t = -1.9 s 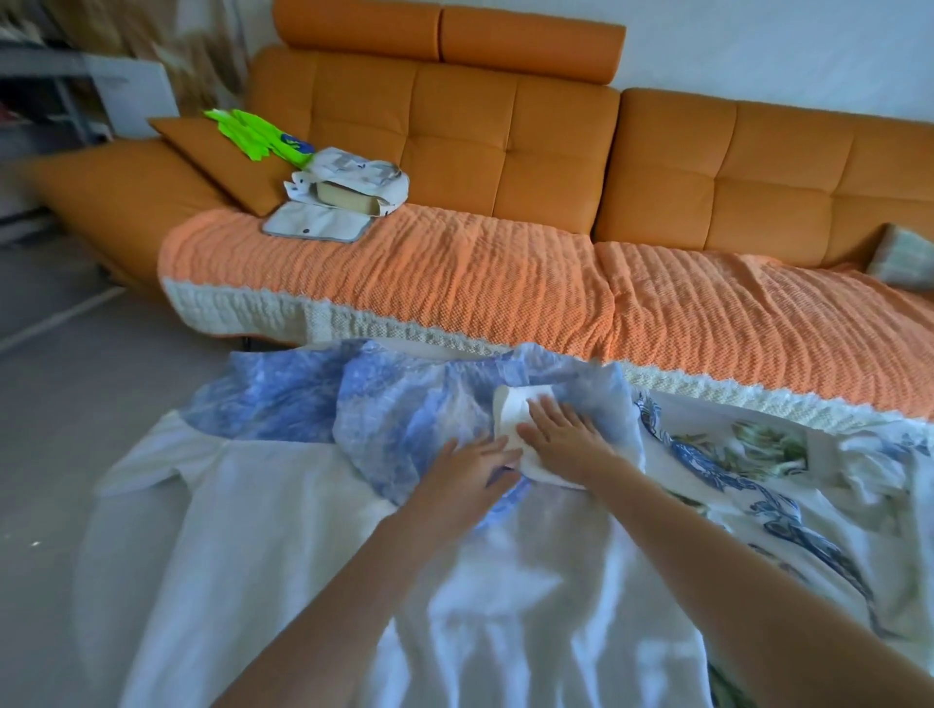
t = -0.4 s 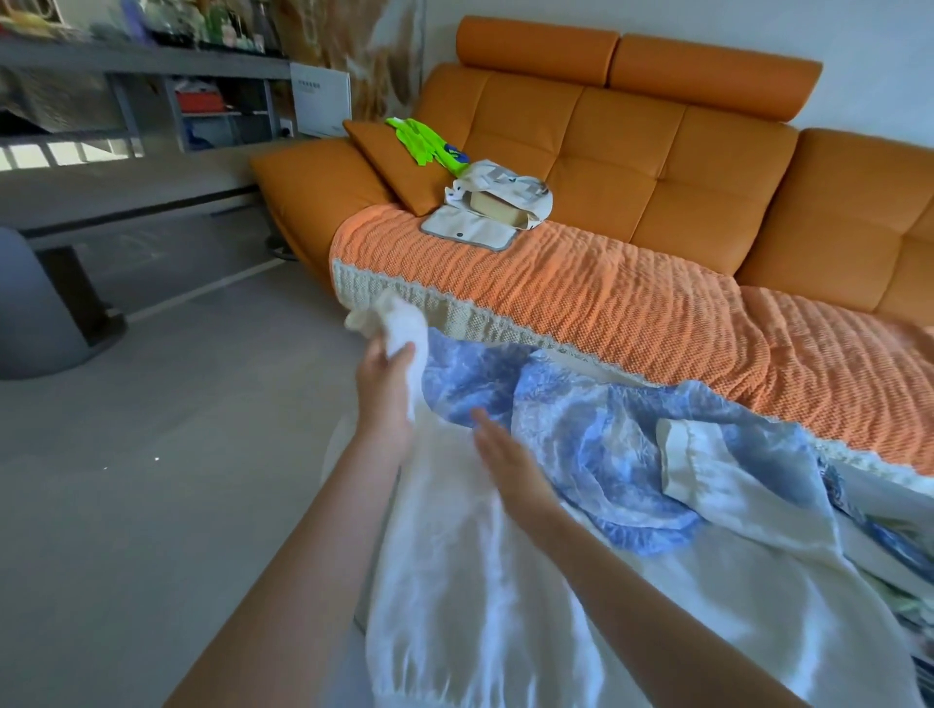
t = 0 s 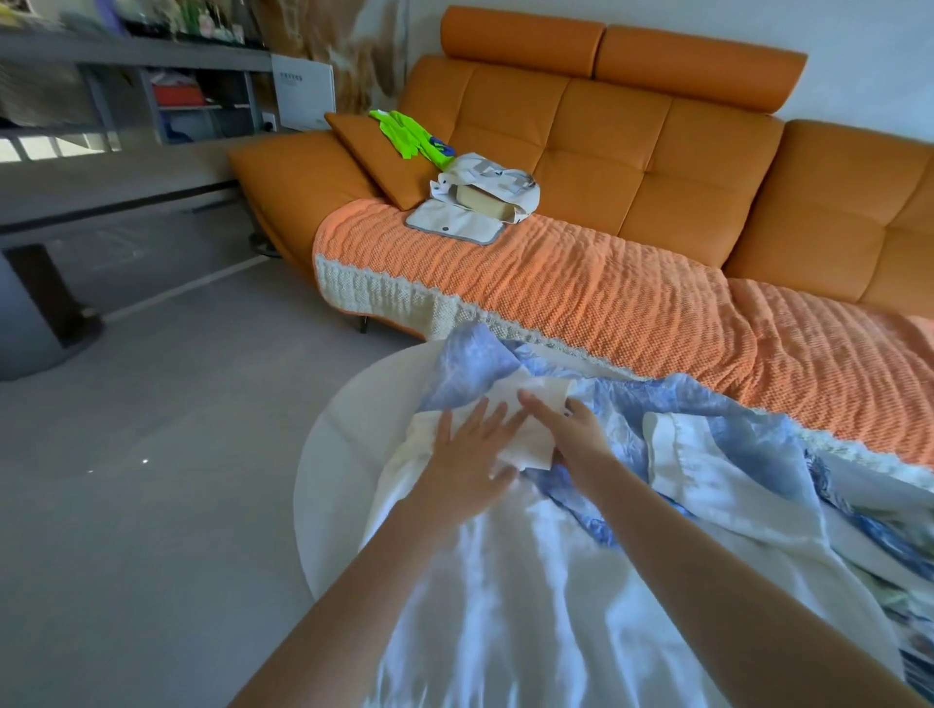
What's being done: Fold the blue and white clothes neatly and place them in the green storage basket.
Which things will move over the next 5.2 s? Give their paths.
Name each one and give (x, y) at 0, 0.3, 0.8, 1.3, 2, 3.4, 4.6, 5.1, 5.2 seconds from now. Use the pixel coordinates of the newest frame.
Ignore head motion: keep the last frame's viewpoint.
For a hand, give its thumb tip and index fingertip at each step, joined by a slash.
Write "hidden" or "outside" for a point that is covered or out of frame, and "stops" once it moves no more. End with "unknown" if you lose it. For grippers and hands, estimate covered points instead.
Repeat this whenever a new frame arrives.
blue and white hoodie: (584, 547) (582, 546) (579, 532) (586, 539) (653, 529) (684, 595) (729, 669) (717, 673) (711, 659)
left hand: (524, 459)/(521, 405) (479, 425)/(459, 388) (450, 388)/(445, 358) (409, 366)/(391, 370) (554, 343)/(544, 310) (524, 550)/(502, 525) outside (510, 543)/(536, 507) (513, 502)/(544, 467)
right hand: (516, 387)/(537, 402) (551, 393)/(576, 346) (478, 421)/(491, 383) (412, 416)/(439, 382) (562, 432)/(575, 377) (607, 556)/(601, 512) outside/(667, 655) outside outside

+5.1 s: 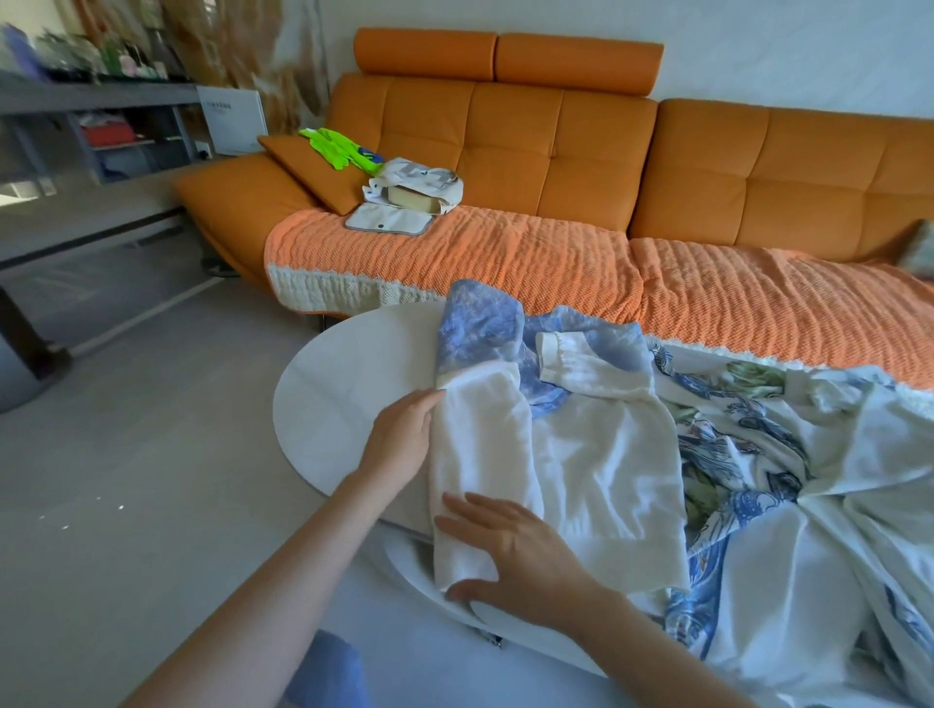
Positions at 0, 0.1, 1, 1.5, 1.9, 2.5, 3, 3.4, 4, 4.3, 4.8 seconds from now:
blue and white hoodie: (547, 445) (550, 445) (548, 445) (548, 453) (545, 456) (548, 459) (535, 451) (525, 444) (527, 455) (526, 448) (523, 441)
left hand: (423, 406)/(442, 386) (429, 389)/(450, 367) (440, 393)/(459, 367) (438, 391)/(454, 365) (510, 365)/(517, 355) (590, 403)/(585, 393) (556, 340)/(535, 341) (536, 335)/(540, 290) (551, 381)/(557, 372) (550, 450)/(593, 427) (539, 481)/(557, 487)
right hand: (443, 593)/(436, 514) (439, 592)/(433, 525) (454, 549)/(442, 542) (480, 511)/(463, 498) (560, 456)/(553, 432) (624, 385)/(645, 393) (531, 393)/(538, 373) (549, 428)/(539, 387) (573, 410)/(569, 402) (614, 517)/(624, 511) (555, 533)/(563, 490)

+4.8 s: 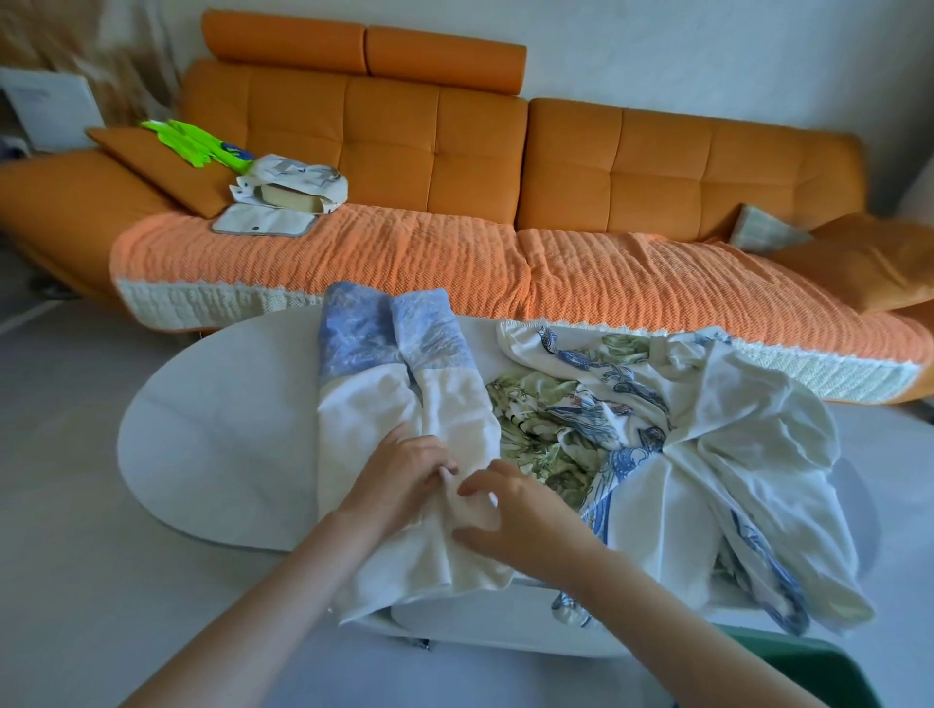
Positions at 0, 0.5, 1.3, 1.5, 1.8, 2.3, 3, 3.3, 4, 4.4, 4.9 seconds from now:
blue and white hoodie: (412, 438) (407, 441) (406, 443) (405, 444) (405, 445) (399, 447) (404, 432) (402, 438) (400, 434) (396, 430) (394, 450)
left hand: (434, 476)/(453, 479) (410, 493)/(451, 469) (324, 604)/(395, 542) (327, 570)/(377, 558) (325, 596)/(335, 585) (333, 579)/(382, 539) (349, 416)/(335, 435) (340, 455)/(324, 440) (309, 566)/(336, 513) (306, 521)/(325, 502) (285, 447)/(264, 482)
right hand: (448, 526)/(455, 481) (467, 547)/(448, 510) (495, 583)/(460, 510) (484, 576)/(449, 521) (494, 578)/(451, 523) (476, 538)/(460, 531) (462, 403)/(473, 426) (471, 447)/(488, 420) (510, 533)/(485, 484) (500, 502)/(489, 497) (513, 434)/(515, 451)

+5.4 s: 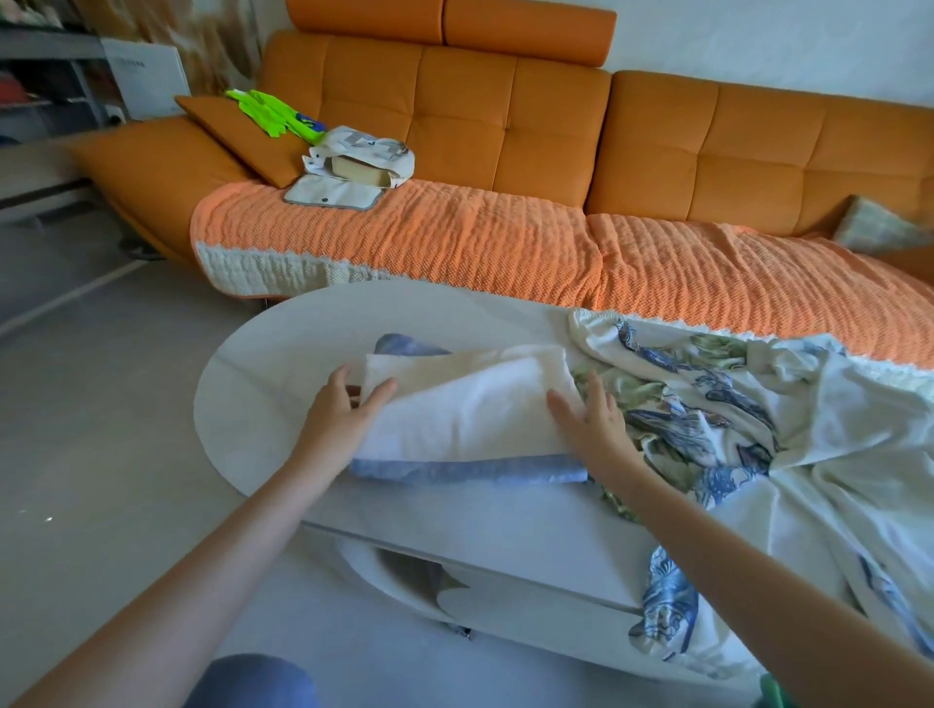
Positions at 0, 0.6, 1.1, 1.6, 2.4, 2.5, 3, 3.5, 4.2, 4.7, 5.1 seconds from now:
blue and white hoodie: (467, 413) (470, 416) (456, 420) (463, 415) (454, 417) (450, 414) (453, 406) (445, 403) (439, 414) (517, 456) (807, 484)
left hand: (390, 377)/(350, 366) (389, 355)/(386, 354) (381, 415)/(377, 423) (367, 431)/(368, 439) (357, 411)/(355, 409) (350, 407)/(349, 406) (354, 336)/(351, 325) (453, 418)/(443, 381) (368, 402)/(336, 347) (432, 436)/(461, 411) (694, 461)/(683, 397)
right hand: (551, 391)/(588, 369) (554, 444)/(536, 420) (390, 339)/(409, 341) (415, 338)/(415, 347) (486, 391)/(493, 372) (487, 381)/(491, 357) (548, 386)/(544, 359) (487, 429)/(491, 392) (501, 425)/(536, 376) (590, 470)/(591, 419) (883, 522)/(892, 447)

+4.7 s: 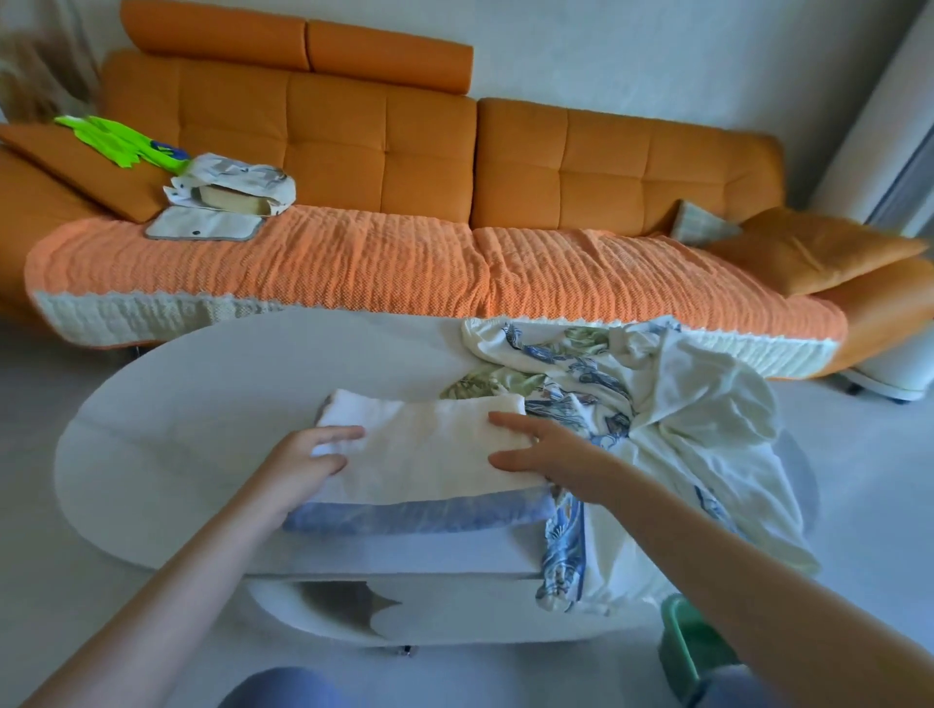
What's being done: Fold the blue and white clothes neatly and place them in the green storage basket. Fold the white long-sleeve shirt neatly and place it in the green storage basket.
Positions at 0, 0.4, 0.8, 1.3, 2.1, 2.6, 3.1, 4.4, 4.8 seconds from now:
blue and white hoodie: (423, 460) (641, 436) outside outside outside outside (798, 640) stops
white long-sleeve shirt: (715, 423) (715, 423) (715, 423) (715, 423) (715, 423) (715, 423) (715, 423) (725, 424) (645, 385)
left hand: (340, 457)/(366, 427) (568, 434)/(555, 383) (806, 504)/(821, 452) (842, 631)/(875, 611) outside outside outside (571, 492)/(565, 467) (512, 362)/(539, 390)
right hand: (489, 459)/(486, 414) (701, 455)/(704, 397) outside outside outside outside outside (696, 355)/(683, 350) (609, 262)/(604, 254)

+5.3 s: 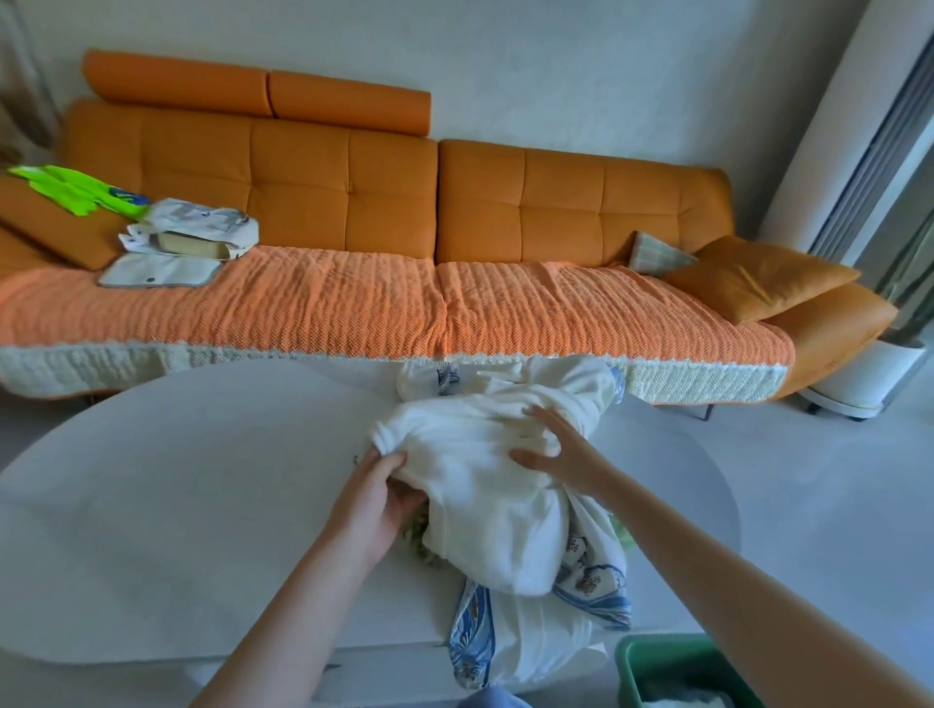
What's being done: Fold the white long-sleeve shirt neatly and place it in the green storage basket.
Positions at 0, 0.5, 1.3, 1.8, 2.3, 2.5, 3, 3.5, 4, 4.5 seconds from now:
white long-sleeve shirt: (489, 482) (404, 446) (395, 499) (389, 524) (374, 521) (368, 477) (362, 482) (352, 496) (392, 470) (385, 491)
left hand: (407, 453)/(415, 430) (330, 373)/(344, 376) (348, 475)/(347, 470) (299, 477)/(299, 470) (338, 461)/(320, 456) (245, 393)/(253, 395) (191, 458)/(215, 477) (213, 478)/(230, 465) (299, 420)/(308, 403) (246, 467)/(229, 441)
right hand: (507, 455)/(525, 408) (499, 430)/(506, 393) (433, 470)/(447, 435) (376, 472)/(368, 464) (389, 450)/(400, 435) (472, 384)/(475, 395) (434, 425)/(475, 456) (352, 453)/(382, 401) (384, 427)/(395, 434) (391, 386)/(398, 392)

